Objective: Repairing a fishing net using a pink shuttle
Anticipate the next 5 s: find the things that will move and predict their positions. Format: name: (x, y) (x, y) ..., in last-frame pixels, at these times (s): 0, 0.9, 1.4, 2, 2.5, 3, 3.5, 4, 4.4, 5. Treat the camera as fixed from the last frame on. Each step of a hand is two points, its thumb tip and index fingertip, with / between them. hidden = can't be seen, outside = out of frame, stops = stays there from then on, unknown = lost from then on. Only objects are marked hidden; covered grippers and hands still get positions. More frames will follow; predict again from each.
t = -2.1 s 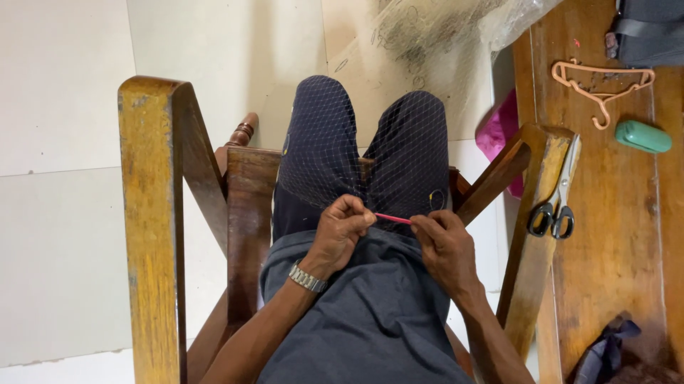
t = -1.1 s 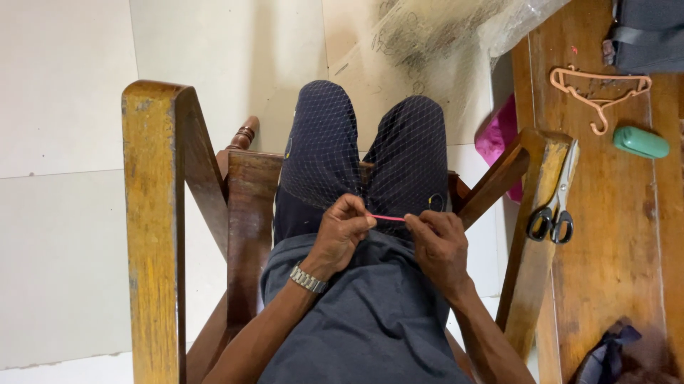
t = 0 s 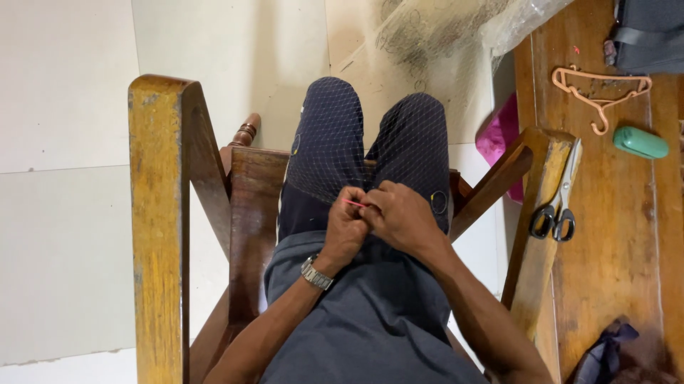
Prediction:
pink netting shuttle: (379, 209) (398, 187) (426, 171) (432, 181) (427, 191) (378, 222) (448, 305) (363, 355) (280, 290) (424, 208)
left hand: (373, 216)/(367, 200) (379, 216)/(365, 198) (380, 216)/(364, 198) (382, 218)/(366, 200) (384, 220)/(368, 202) (380, 216)/(365, 202) (383, 217)/(367, 204) (379, 227)/(364, 220) (373, 224)/(376, 230) (367, 211)/(367, 216)
right hand: (362, 209)/(367, 207) (383, 191)/(382, 192) (421, 173)/(415, 171) (421, 186)/(417, 186) (418, 195)/(412, 194) (380, 222)/(371, 216) (411, 310)/(389, 297) (368, 358)/(328, 348) (282, 290)/(288, 292) (424, 212)/(418, 207)

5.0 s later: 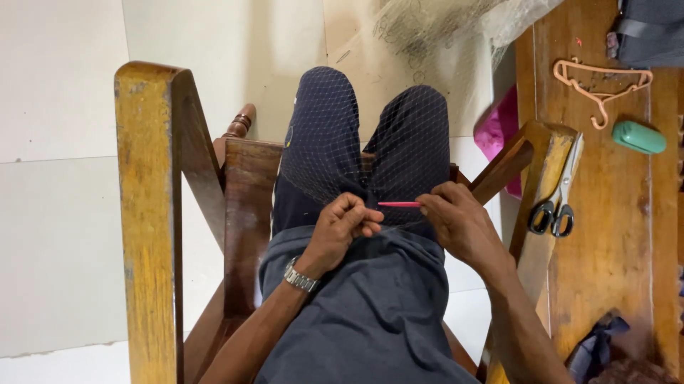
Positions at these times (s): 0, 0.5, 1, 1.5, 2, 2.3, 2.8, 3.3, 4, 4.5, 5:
pink netting shuttle: (422, 204) (420, 199) (376, 211) (279, 296) (470, 109) (488, 164) (470, 173) (419, 196) (411, 221) (397, 223) (377, 201)
left hand: (364, 206)/(364, 211) (361, 201)/(361, 206) (366, 203)/(365, 207) (364, 201)/(366, 208) (346, 187)/(359, 186) (330, 189)/(346, 181) (326, 190)/(341, 183) (349, 200)/(351, 195) (368, 211)/(355, 200) (370, 214)/(356, 202) (364, 215)/(351, 207)
right hand: (423, 208)/(416, 203) (425, 199)/(419, 203) (382, 213)/(375, 200) (305, 275)/(288, 281) (471, 110)/(472, 108) (487, 171)/(482, 166) (468, 178)/(467, 174) (419, 196)/(415, 194) (412, 223)/(417, 225) (396, 227)/(396, 223) (371, 201)/(373, 197)

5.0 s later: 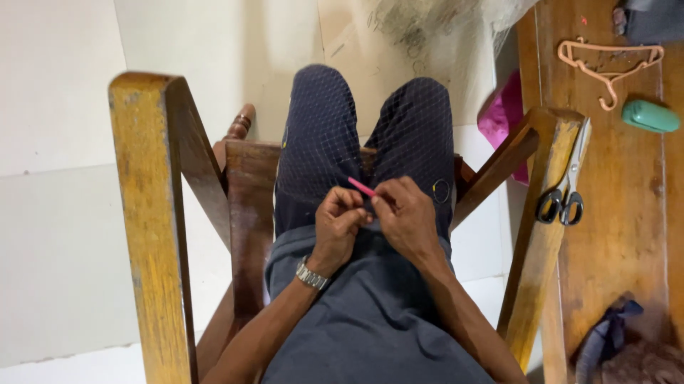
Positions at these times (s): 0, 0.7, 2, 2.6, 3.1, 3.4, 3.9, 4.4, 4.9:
pink netting shuttle: (378, 197) (364, 100) (291, 87) (285, 91) (276, 99) (275, 104) (272, 117) (267, 125) (335, 129)
fishing net: (399, 132) (398, 178) (400, 131) (397, 133) (395, 133) (395, 133) (397, 132) (396, 132) (419, 118)
left hand: (367, 211)/(353, 204) (366, 213)/(352, 206) (366, 208)/(351, 203) (370, 205)/(369, 202) (365, 204)/(364, 199) stops
right hand: (372, 197)/(374, 193) (359, 89)/(358, 97) (290, 86)/(287, 94) (283, 87)/(281, 96) (271, 97)/(274, 106) (270, 103)/(273, 109) (275, 119)/(265, 119) (273, 125)/(265, 129) (338, 132)/(329, 131)

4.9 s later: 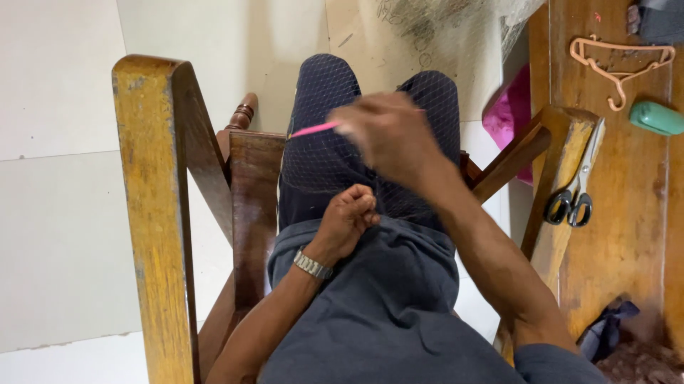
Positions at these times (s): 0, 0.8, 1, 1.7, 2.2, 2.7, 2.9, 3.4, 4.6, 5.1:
pink netting shuttle: (351, 122) (410, 205) (401, 198) (391, 187) (392, 189) (395, 111) (359, 218) (337, 307) (370, 229) (425, 203)
fishing net: (433, 112) (411, 126) (410, 126) (410, 125) (411, 126) (400, 177) (411, 127) stops
left hand: (373, 199)/(371, 197) (381, 194)/(380, 193) (382, 191)/(380, 192) (388, 193)/(387, 192) (387, 198)/(391, 197) (384, 196)/(384, 198) (381, 199)/(382, 201) (382, 204)/(379, 205) (374, 196)/(373, 204) (371, 189)/(371, 194)
right hand: (354, 124)/(344, 124) (408, 205)/(407, 198) (401, 197)/(399, 183) (399, 183)/(398, 170) (376, 172)/(391, 172) (387, 110)/(383, 115) (357, 212)/(347, 210) (331, 310)/(322, 315) (381, 227)/(370, 219) (421, 205)/(423, 198)

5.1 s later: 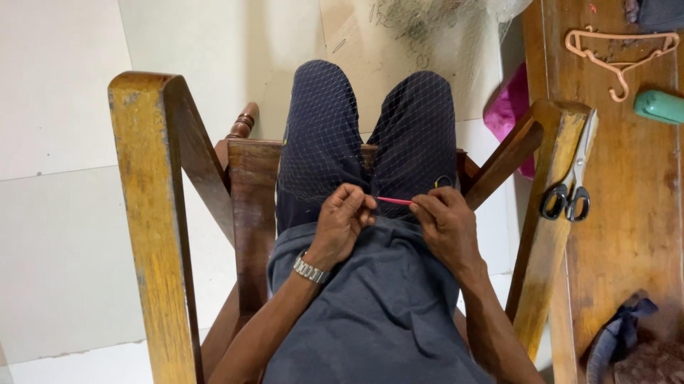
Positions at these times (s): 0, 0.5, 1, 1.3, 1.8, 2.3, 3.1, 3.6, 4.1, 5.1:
pink netting shuttle: (415, 204) (404, 202) (374, 195) (330, 233) (281, 263) (350, 113) (414, 163) (386, 151) (382, 173) (289, 231)
fishing net: (402, 128) (402, 129) (402, 128) (405, 129) (405, 130) (427, 127) (393, 124) (389, 120) (389, 129) (403, 130)
left hand: (361, 191)/(361, 196) (362, 191)/(363, 195) (367, 193)/(367, 195) (364, 196)/(362, 201) (363, 194)/(366, 201) (373, 218)/(362, 208) (377, 202)/(363, 197) (378, 206)/(365, 200) (376, 213)/(363, 207) (371, 216)/(364, 206)
right hand: (411, 205)/(413, 199) (406, 203)/(400, 196) (368, 204)/(370, 185) (344, 208)/(346, 201) (311, 212)/(307, 209) (349, 114)/(340, 123) (395, 168)/(395, 174) (364, 167)/(364, 171) (370, 178)/(359, 168) (273, 240)/(272, 239)

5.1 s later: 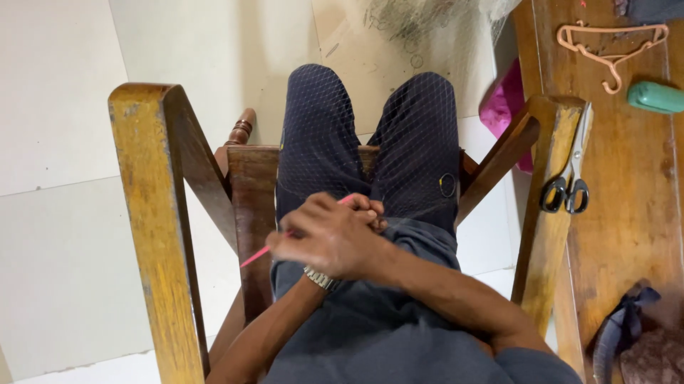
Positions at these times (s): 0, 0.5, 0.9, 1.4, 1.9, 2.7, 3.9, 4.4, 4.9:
pink netting shuttle: (296, 233) (273, 241) (266, 240) (262, 251) (253, 254) (402, 196) (394, 201) (359, 182) (286, 198)
left hand: (375, 215)/(367, 206) (371, 204)/(371, 200) (370, 207)/(373, 202) (368, 204)/(367, 202) (366, 203)/(366, 204) (367, 204)/(367, 203) (371, 202)/(370, 200) (374, 195)/(375, 193) (370, 212)/(371, 215)
right hand: (281, 242)/(279, 241) (258, 253)/(249, 252) (251, 252)/(243, 252) (248, 260)/(238, 263) (245, 256)/(237, 261) (401, 197)/(395, 192) (395, 202)/(388, 195) (356, 183)/(355, 174) (283, 203)/(278, 207)

